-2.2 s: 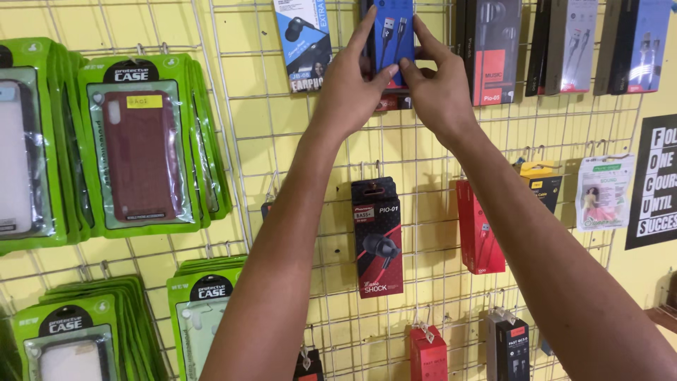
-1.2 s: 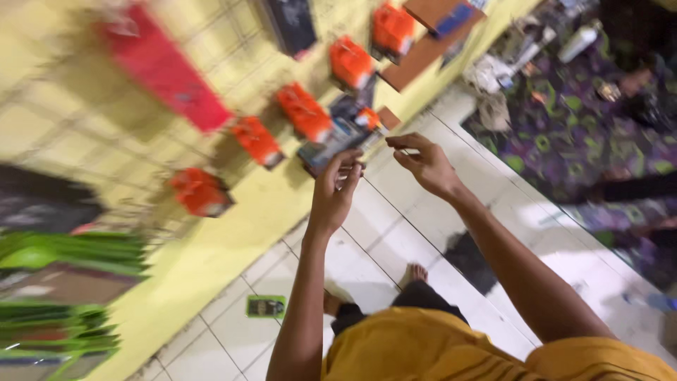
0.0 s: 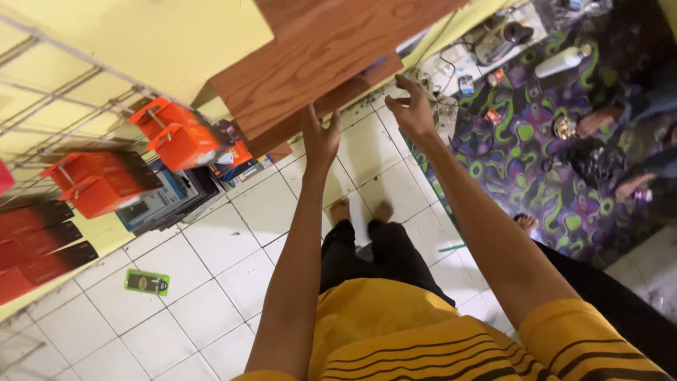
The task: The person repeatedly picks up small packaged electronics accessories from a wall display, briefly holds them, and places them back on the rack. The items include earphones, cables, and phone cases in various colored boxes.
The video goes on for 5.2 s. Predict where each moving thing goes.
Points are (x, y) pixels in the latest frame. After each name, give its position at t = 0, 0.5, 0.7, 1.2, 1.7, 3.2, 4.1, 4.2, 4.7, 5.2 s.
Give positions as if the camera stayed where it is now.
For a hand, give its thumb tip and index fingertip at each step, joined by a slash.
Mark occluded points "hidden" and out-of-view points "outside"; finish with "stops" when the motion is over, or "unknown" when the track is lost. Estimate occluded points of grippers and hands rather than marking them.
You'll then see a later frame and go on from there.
blue cable box: (376, 66) (340, 99) (336, 97) (329, 154) (198, 309) hidden hidden hidden hidden hidden
left hand: (337, 112)/(315, 94) (338, 113)/(315, 99) (340, 117)/(310, 102) (331, 213)/(305, 197) (216, 315)/(197, 302) unknown
right hand: (386, 102)/(396, 77) (359, 81)/(368, 59) (357, 76)/(371, 52) (336, 153)/(341, 122) (191, 319)/(144, 303) unknown

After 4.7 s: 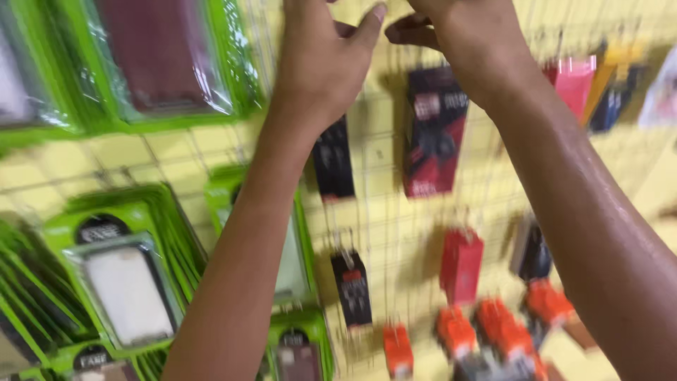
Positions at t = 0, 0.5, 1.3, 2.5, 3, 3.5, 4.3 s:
orange charger box: outside outside outside (525, 361) outside outside outside
left hand: (388, 8)/outside outside/(485, 374) outside outside/(523, 370) outside outside outside
right hand: outside outside/(500, 369) outside (537, 371)/(538, 364) outside outside outside

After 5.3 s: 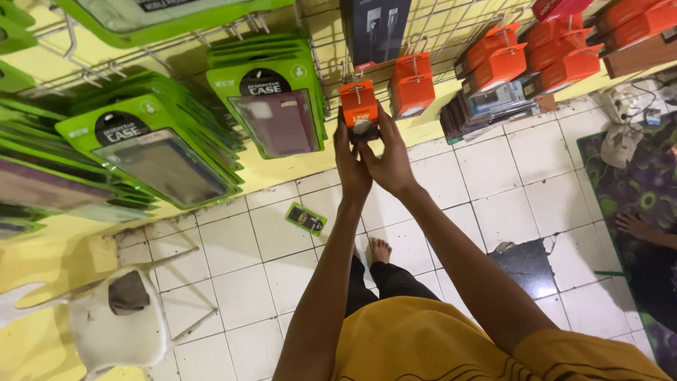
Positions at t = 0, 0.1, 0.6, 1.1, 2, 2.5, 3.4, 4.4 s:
orange charger box: (360, 108) (357, 109) (359, 91) stops
orange charger box: (539, 99) (539, 99) (539, 99) (539, 99) (539, 99) (528, 91) (530, 191) (356, 123)
left hand: (359, 137)/(343, 112) (354, 133)/(340, 109) (377, 154)/(353, 131) (514, 181)/(512, 169) (567, 132)/(559, 103) (546, 116)/(523, 93) (542, 208)/(519, 187) (362, 140)/(336, 108)
right hand: (364, 146)/(378, 104) (358, 140)/(374, 101) (374, 165)/(398, 134) (548, 192)/(548, 182) (566, 122)/(565, 113) (539, 99)/(540, 88) (551, 202)/(550, 181) (372, 130)/(364, 97)

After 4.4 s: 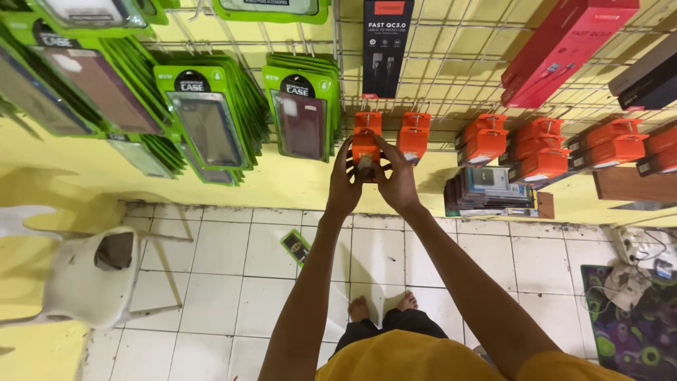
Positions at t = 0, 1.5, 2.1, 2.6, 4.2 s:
left hand: (365, 168)/(352, 135) (461, 255)/(461, 242) (540, 245)/(531, 228) (536, 256)/(527, 243) (576, 194)/(570, 131)
right hand: (374, 160)/(375, 130) (498, 262)/(511, 243) (555, 238)/(564, 223) (529, 204)/(531, 202) (635, 213)/(664, 181)

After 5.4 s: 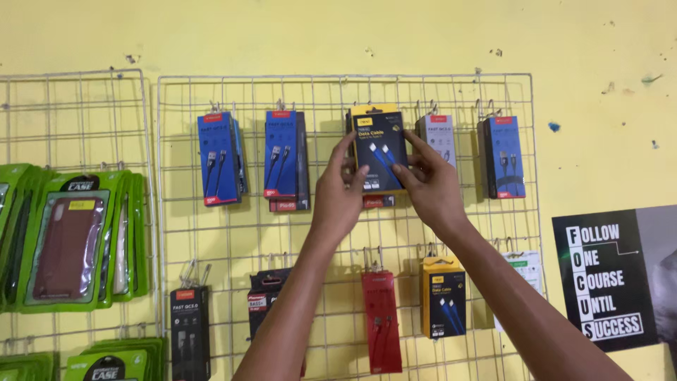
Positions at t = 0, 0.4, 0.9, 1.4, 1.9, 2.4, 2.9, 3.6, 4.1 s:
black and yellow data cable box: (378, 149) (376, 136) (384, 134) (379, 143) hidden hidden hidden hidden hidden
left hand: (367, 170)/(354, 134) (366, 147)/(353, 117) (378, 174)/(357, 130) outside/(421, 348) outside outside outside outside outside
right hand: (396, 169)/(407, 132) (393, 149)/(402, 119) (398, 168)/(408, 146) (441, 337)/(435, 307) outside outside outside outside outside

